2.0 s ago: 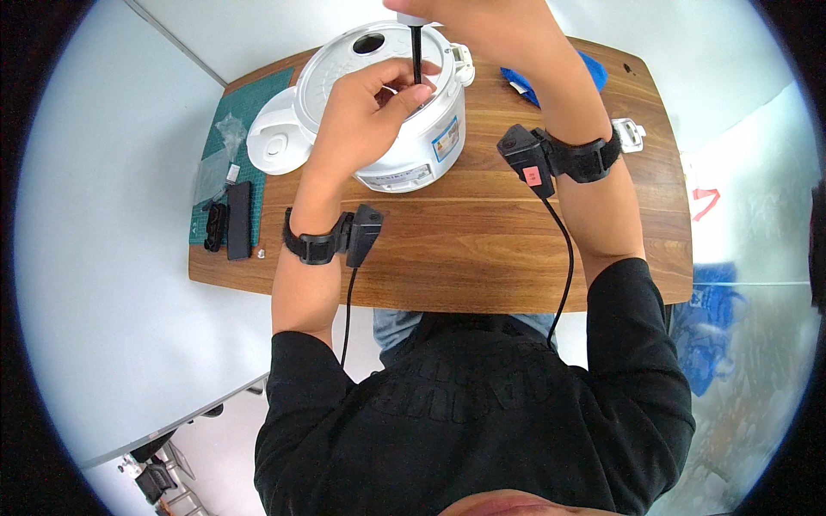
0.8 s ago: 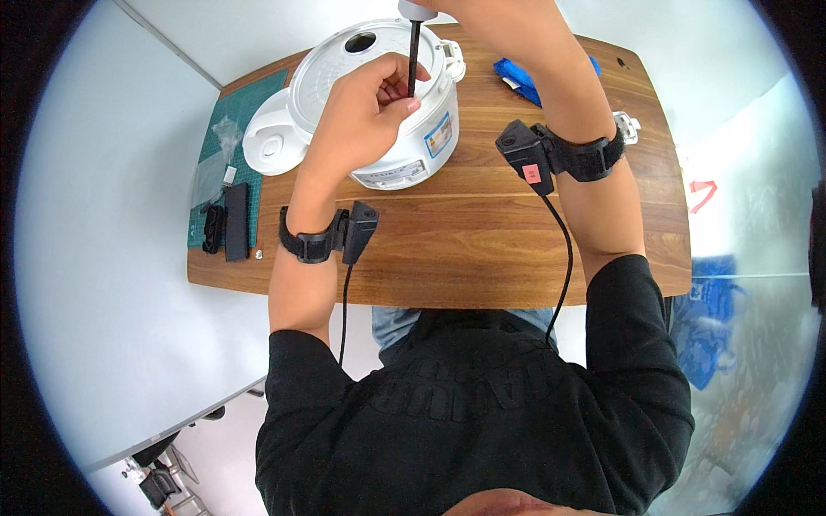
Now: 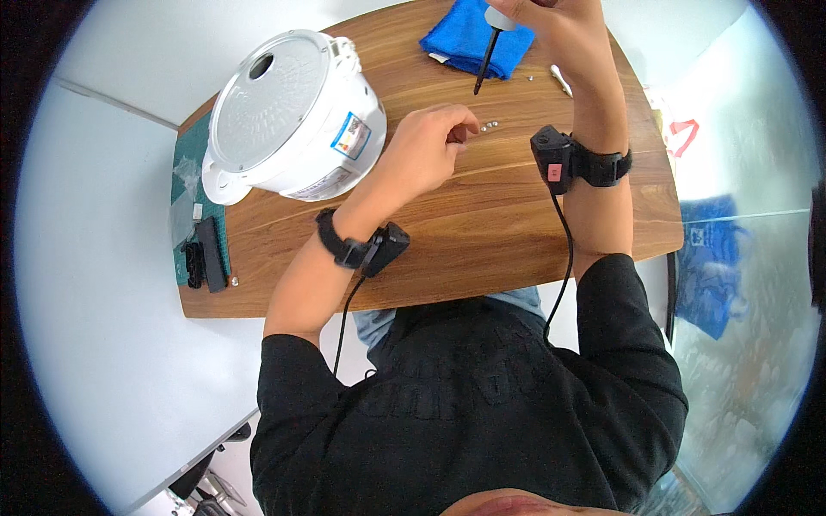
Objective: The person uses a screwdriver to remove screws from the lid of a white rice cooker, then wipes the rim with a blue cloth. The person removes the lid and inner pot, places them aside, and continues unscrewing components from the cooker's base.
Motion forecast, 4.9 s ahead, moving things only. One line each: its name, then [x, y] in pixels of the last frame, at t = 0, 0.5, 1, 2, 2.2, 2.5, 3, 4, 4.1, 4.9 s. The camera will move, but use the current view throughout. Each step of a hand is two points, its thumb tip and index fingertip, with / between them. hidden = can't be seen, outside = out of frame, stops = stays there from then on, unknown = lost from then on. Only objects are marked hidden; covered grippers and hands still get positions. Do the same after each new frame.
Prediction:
gray-handled screwdriver: [499, 23] [503, 29] [485, 41] [379, 53] [316, 31] [276, 30] [280, 39] [282, 33] stops
round metal inner lid: [268, 99] [268, 99] [268, 99] [288, 84] [280, 84] stops
left hand: [459, 143]/[468, 124] [472, 133]/[472, 118] [401, 143]/[397, 116] [300, 155]/[296, 121] [308, 110]/[308, 73] [312, 90]/[320, 67] [314, 84]/[321, 58] [327, 81]/[329, 69] stops
right hand: outside outside [464, 8]/outside [342, 16]/outside [267, 1]/outside [221, 6]/outside [221, 30]/outside [217, 23]/outside [219, 28]/outside [226, 25]/outside

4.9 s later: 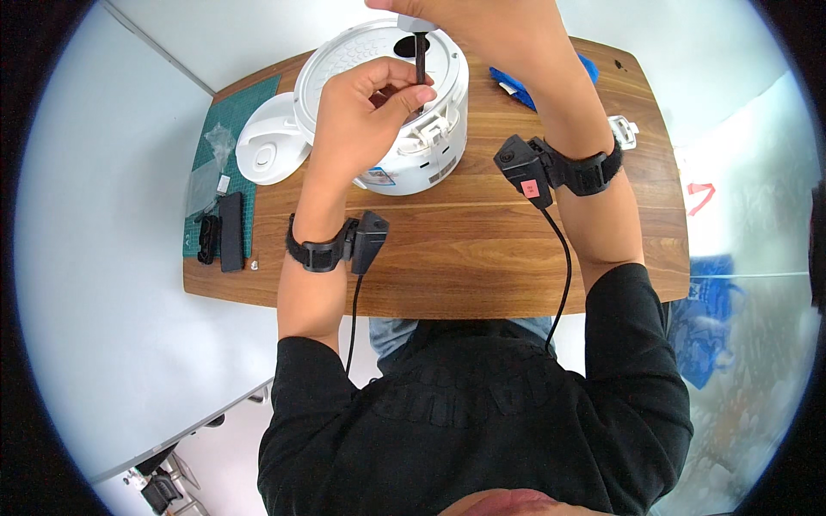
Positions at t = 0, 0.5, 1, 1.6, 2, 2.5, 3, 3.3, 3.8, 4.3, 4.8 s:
gray-handled screwdriver: [418, 27] [396, 30] [423, 31] [425, 25] [420, 29] [433, 24] [431, 21] [435, 20] [432, 24] [433, 19] [425, 14]
left hand: [428, 88]/[431, 79] [421, 87]/[418, 82] [431, 94]/[427, 86] [427, 113]/[426, 88] [426, 112]/[434, 92] [429, 105]/[428, 96] [428, 106]/[423, 93] [418, 103]/[427, 85] [421, 94]/[429, 84] [427, 92]/[429, 82] [428, 89]/[432, 83]
right hand: outside [365, 12]/outside outside outside outside outside outside outside outside outside outside

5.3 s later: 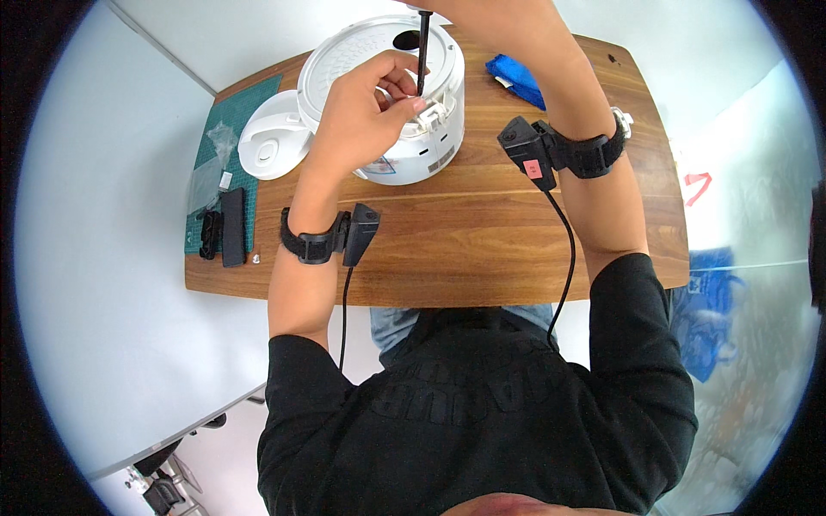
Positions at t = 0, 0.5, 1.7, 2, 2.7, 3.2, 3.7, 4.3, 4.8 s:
gray-handled screwdriver: [425, 14] [427, 13] [593, 55] [583, 66] [575, 67] [566, 69] [564, 71] [558, 70] [538, 70]
small silver screw: [419, 98] [418, 96] hidden hidden hidden [511, 153] [517, 151] [525, 148] [525, 148]
left hand: [420, 98]/[421, 78] [421, 100]/[425, 80] [501, 139]/[516, 110] [503, 150]/[514, 133] [512, 151]/[519, 136] [509, 150]/[517, 137] [508, 151]/[520, 136] [459, 120]/[446, 71] [439, 123]/[427, 82]
right hand: outside outside [604, 21]/outside [587, 43]/[601, 14] [580, 47]/[593, 28] [568, 47]/[581, 26] [567, 49]/[578, 29] [552, 54]/[564, 25] [520, 59]/[534, 22]

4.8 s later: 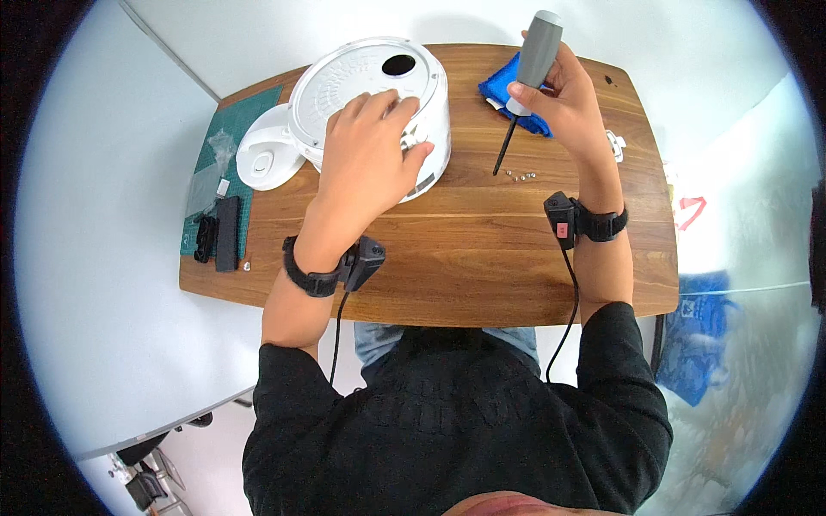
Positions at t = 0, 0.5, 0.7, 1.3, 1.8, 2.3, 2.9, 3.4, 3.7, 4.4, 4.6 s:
gray-handled screwdriver: [524, 94] [468, 66] [442, 47] [405, 46] [398, 50] [392, 58] [400, 50] [402, 44] [409, 60] [407, 53] [409, 42]
white rice cooker body: [374, 123] [393, 123] stops
round metal inner lid: [361, 94] [384, 90] stops
left hand: [423, 146]/[413, 104] [351, 171]/[372, 132] [376, 156]/[390, 114] [413, 107]/[420, 93] [411, 105]/[422, 93] [411, 102]/[406, 104] [416, 104]/[417, 100] [416, 103]/[422, 99] [416, 107]/[418, 100] [421, 110]/[412, 108] [425, 110]/[420, 107]
right hand: [505, 83]/[524, 45] [444, 37]/outside [414, 14]/outside [372, 12]/outside [369, 28]/outside [357, 38]/[367, 3] [361, 29]/[371, 1] [371, 22]/outside [366, 33]/outside [376, 19]/outside [380, 11]/outside

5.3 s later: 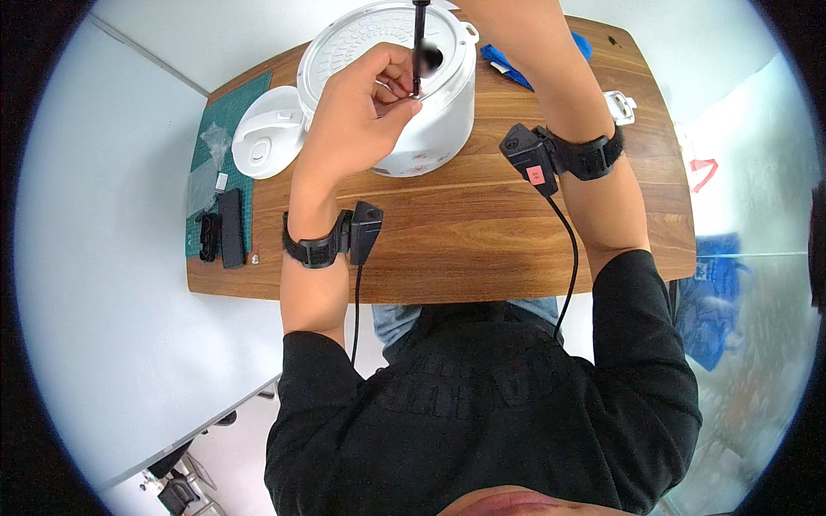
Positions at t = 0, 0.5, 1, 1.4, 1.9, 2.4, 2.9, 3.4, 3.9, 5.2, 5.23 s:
gray-handled screwdriver: [421, 6] [431, 8] [429, 12] [419, 17] [421, 22] [530, 41] [592, 60] [587, 59] [600, 63] [583, 110] [584, 137]
small silver screw: [416, 97] [415, 96] [415, 96] [415, 94] [413, 84] [478, 94] [525, 122] [522, 113] hidden [527, 128] [527, 128]
left hand: [420, 101]/[417, 72] [421, 99]/[425, 72] [421, 99]/[427, 78] [422, 97]/[425, 80] [426, 87]/[423, 79] [489, 93]/[484, 70] [532, 122]/[523, 112] [528, 113]/[521, 113] [522, 127]/[518, 122] [537, 153]/[536, 127] [540, 155]/[540, 130]
right hand: outside outside outside outside outside outside [603, 32]/[602, 3] [593, 25]/[598, 2] [601, 29]/[612, 10] [573, 127]/[556, 92] [578, 141]/[556, 112]

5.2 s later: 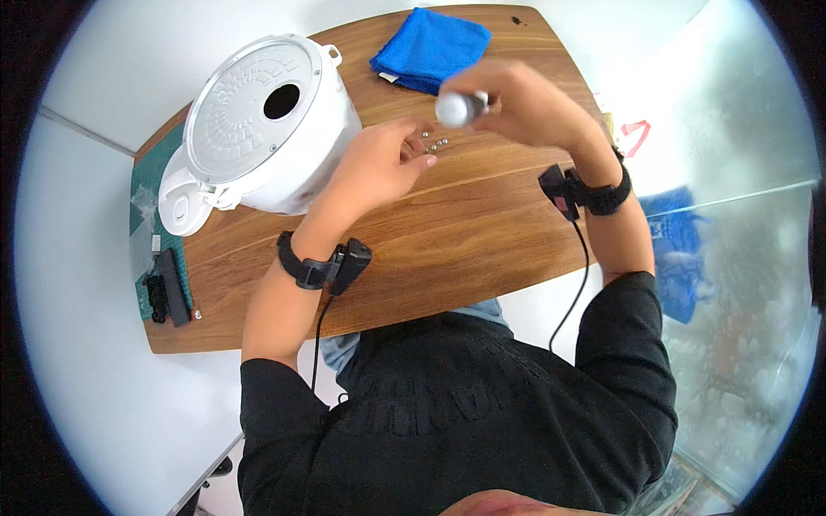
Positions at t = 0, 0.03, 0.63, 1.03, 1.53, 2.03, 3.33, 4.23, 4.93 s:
gray-handled screwdriver: [470, 106] [478, 133] [489, 162] [465, 138] stops
round metal inner lid: [250, 111] [250, 111] [250, 111] [250, 111] [251, 110] [245, 109] [222, 261] [226, 238] [209, 247]
left hand: [433, 161]/[430, 132] [436, 162]/[434, 135] [438, 229]/[448, 195] [259, 230]/[237, 196] [238, 183]/[211, 126] [238, 176]/[217, 125] [230, 307]/[214, 284] [246, 288]/[232, 252] [309, 169]/[300, 126]
right hand: [467, 125]/[440, 93] [477, 138]/[447, 113] [503, 177]/[477, 166] [484, 137]/[452, 111] [329, 139]/[319, 48] [328, 125]/[320, 66] [273, 257]/[269, 250] [340, 194]/[327, 167] [447, 61]/[491, 46]

